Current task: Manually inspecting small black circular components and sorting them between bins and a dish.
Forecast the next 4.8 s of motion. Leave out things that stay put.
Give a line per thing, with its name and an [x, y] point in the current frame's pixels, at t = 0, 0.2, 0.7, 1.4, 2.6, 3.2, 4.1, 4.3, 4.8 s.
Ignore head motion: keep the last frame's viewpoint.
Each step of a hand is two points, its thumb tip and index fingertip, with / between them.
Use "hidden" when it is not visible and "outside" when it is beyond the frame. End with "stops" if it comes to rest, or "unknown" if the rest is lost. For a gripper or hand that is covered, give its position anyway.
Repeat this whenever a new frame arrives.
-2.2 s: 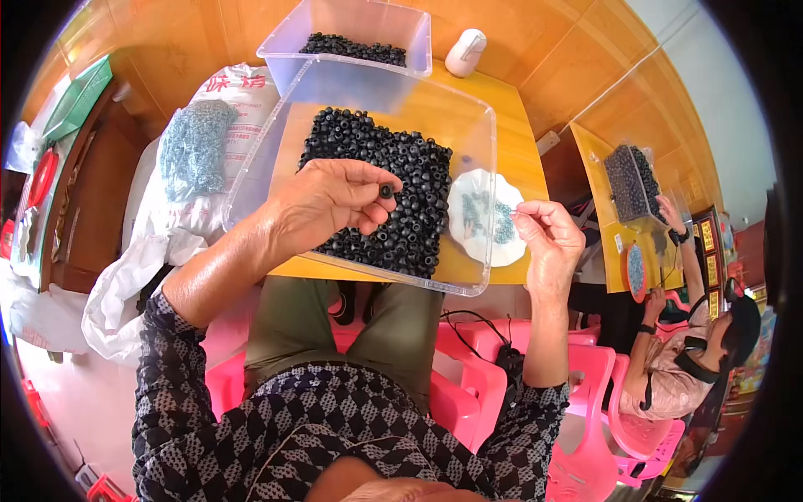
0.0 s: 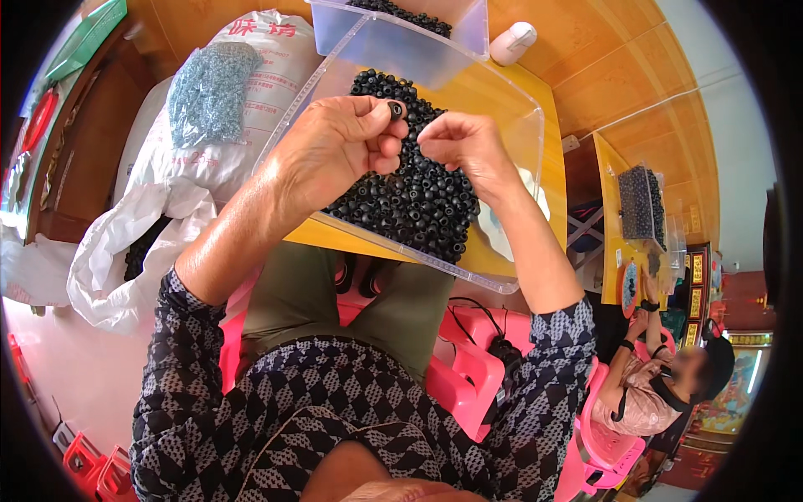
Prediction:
small black ring-shaped component: [395, 110] [391, 112] [395, 116] [407, 139] [433, 171] [434, 179] [421, 132] [419, 59] hidden
left hand: [387, 99]/[399, 115] [380, 101]/[394, 119] [386, 107]/[399, 121] [398, 126]/[407, 138] [429, 166]/[432, 170] [429, 177]/[430, 177] [424, 135]/[424, 142] [417, 57]/[413, 64] [419, 66]/[416, 66]
right hand: [425, 144]/[423, 142] [413, 162]/[409, 158] [400, 166]/[404, 168] [442, 163]/[438, 154] [444, 183]/[453, 162] [442, 186]/[444, 156] [465, 168]/[456, 154] [526, 176]/[518, 161] [564, 205]/[561, 197]

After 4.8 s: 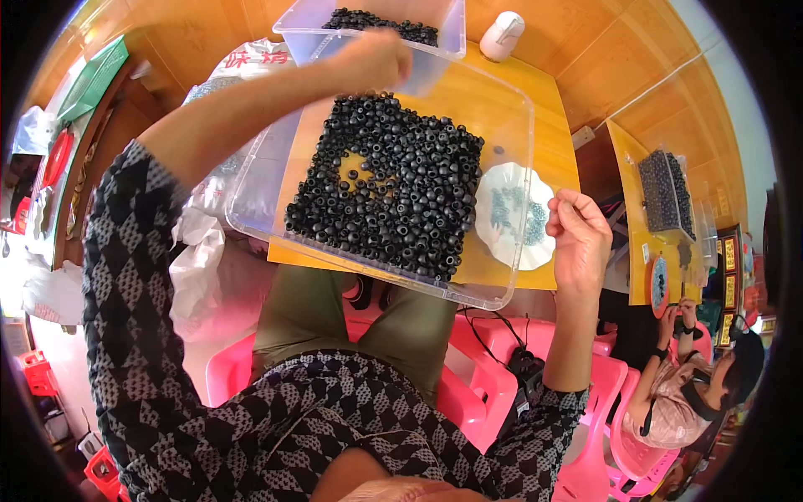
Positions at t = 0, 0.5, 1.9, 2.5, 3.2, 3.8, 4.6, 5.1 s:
small black ring-shaped component: hidden hidden [407, 207] [414, 190] [406, 193] [399, 192] [409, 208] [389, 180]
tiny translucent insert: hidden hidden hidden hidden [446, 204] [412, 206] hidden hidden
left hand: [384, 72]/[382, 72] [347, 162]/[351, 153] [411, 200]/[407, 203] [408, 177]/[418, 186] [399, 185]/[419, 185] [394, 174]/[410, 193] [402, 198]/[413, 204] [383, 171]/[398, 183]
right hand: [560, 196]/[557, 188] [530, 221]/[530, 214] [513, 219]/[513, 216] [537, 214]/[539, 209] [454, 212]/[458, 198] [418, 216]/[430, 203] [412, 228]/[431, 207] [390, 193]/[410, 180]

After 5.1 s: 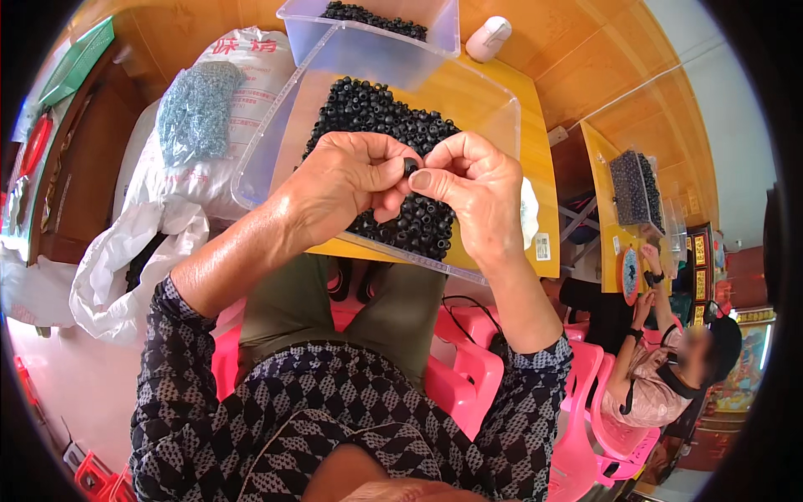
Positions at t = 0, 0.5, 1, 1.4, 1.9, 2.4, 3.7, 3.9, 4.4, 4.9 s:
small black ring-shaped component: [410, 167] [404, 178] [350, 111] [341, 120] [343, 122] [347, 126] [401, 167] stops
left hand: [405, 159]/[417, 170] [399, 170]/[408, 181] [344, 107]/[360, 121] [332, 112]/[347, 125] [334, 112]/[351, 126] [339, 116]/[351, 132] [393, 156]/[403, 168] stops
right hand: [412, 178]/[430, 168] [400, 187]/[421, 180] [394, 140]/[399, 144] [393, 162]/[390, 161] [357, 161]/[357, 167] [392, 167]/[387, 153] [411, 184]/[423, 167] stops

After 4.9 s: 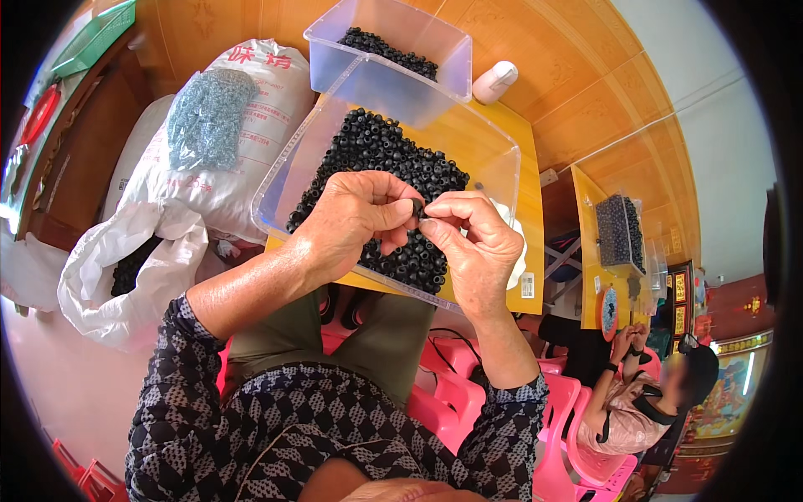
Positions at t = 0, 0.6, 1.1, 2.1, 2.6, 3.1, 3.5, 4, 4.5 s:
small black ring-shaped component: [418, 208] [416, 205] [415, 211] [416, 210] [418, 220] [418, 228] [414, 227] [411, 213] [405, 215]
left hand: [413, 200]/[417, 208] [410, 199]/[416, 204] [410, 203]/[417, 210] [412, 203]/[417, 209] [412, 218]/[416, 219] [413, 225]/[414, 228] [410, 221]/[411, 229] [407, 204]/[411, 213] [403, 210]/[406, 222]
right hand: [426, 222]/[435, 210] [422, 220]/[432, 211] [419, 226]/[433, 211] [424, 221]/[431, 214] [421, 236]/[434, 226] [421, 244]/[418, 210] [407, 231]/[412, 214] [423, 217]/[417, 197] [410, 216]/[407, 205]

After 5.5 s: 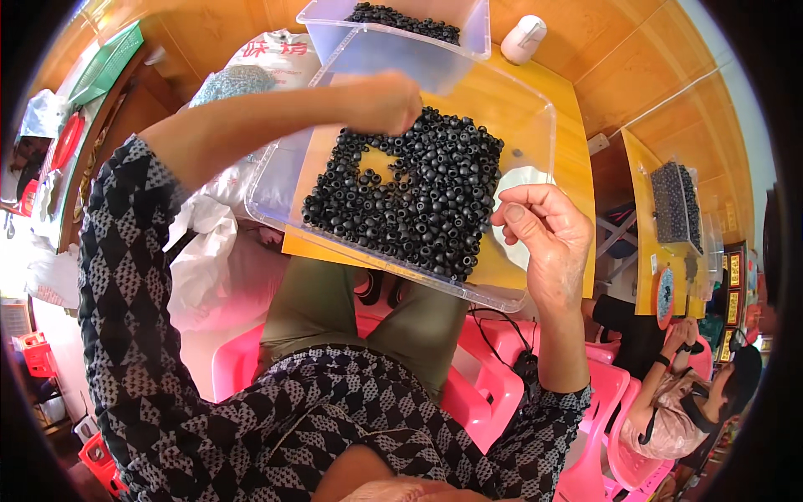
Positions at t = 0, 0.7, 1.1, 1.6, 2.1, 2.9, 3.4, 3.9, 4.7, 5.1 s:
left hand: [389, 116]/[393, 116] [363, 181]/[377, 173] [377, 175]/[377, 166] [434, 187]/[436, 202] [441, 182]/[447, 191] [431, 178]/[437, 191] [428, 189]/[436, 195] [430, 193]/[428, 195] stops
right hand: [512, 205]/[506, 197] [520, 215]/[517, 210] [506, 211]/[504, 203] [485, 213]/[482, 203] [458, 212]/[459, 202] [451, 197]/[448, 184] [538, 187]/[537, 182] [536, 225]/[536, 221] [533, 220]/[535, 220] [542, 226]/[545, 217]

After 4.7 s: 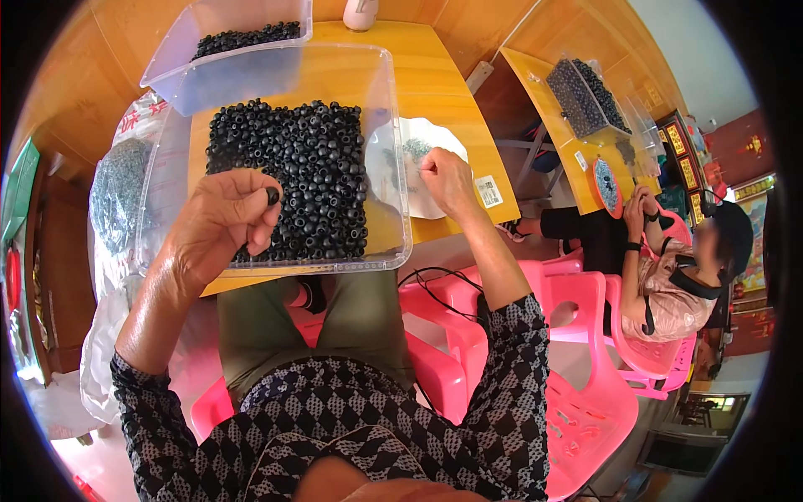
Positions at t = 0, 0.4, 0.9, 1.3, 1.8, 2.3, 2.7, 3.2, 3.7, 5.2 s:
small black ring-shaped component: [272, 196] [272, 196] [278, 188] [271, 192] [218, 148] [204, 144] [211, 142] [213, 143] [231, 161] [256, 173]
tiny translucent insert: hidden [426, 164] [289, 194] [272, 194] hidden hidden hidden hidden hidden hidden
left hand: [266, 190]/[274, 191] [266, 188]/[276, 192] [267, 184]/[281, 189] [267, 184]/[279, 189] [207, 146]/[225, 154] [193, 144]/[204, 154] [197, 142]/[209, 152] [191, 149]/[202, 155] [220, 156]/[228, 166] [243, 169]/[255, 173]
right hand: [427, 168]/[428, 168] [434, 170]/[433, 161] [303, 201]/[304, 187] [277, 199]/[279, 184] [238, 148]/[250, 147] [278, 161]/[278, 167] [235, 182]/[237, 181] [255, 184]/[254, 176] [283, 181]/[275, 167] [291, 178]/[286, 161]

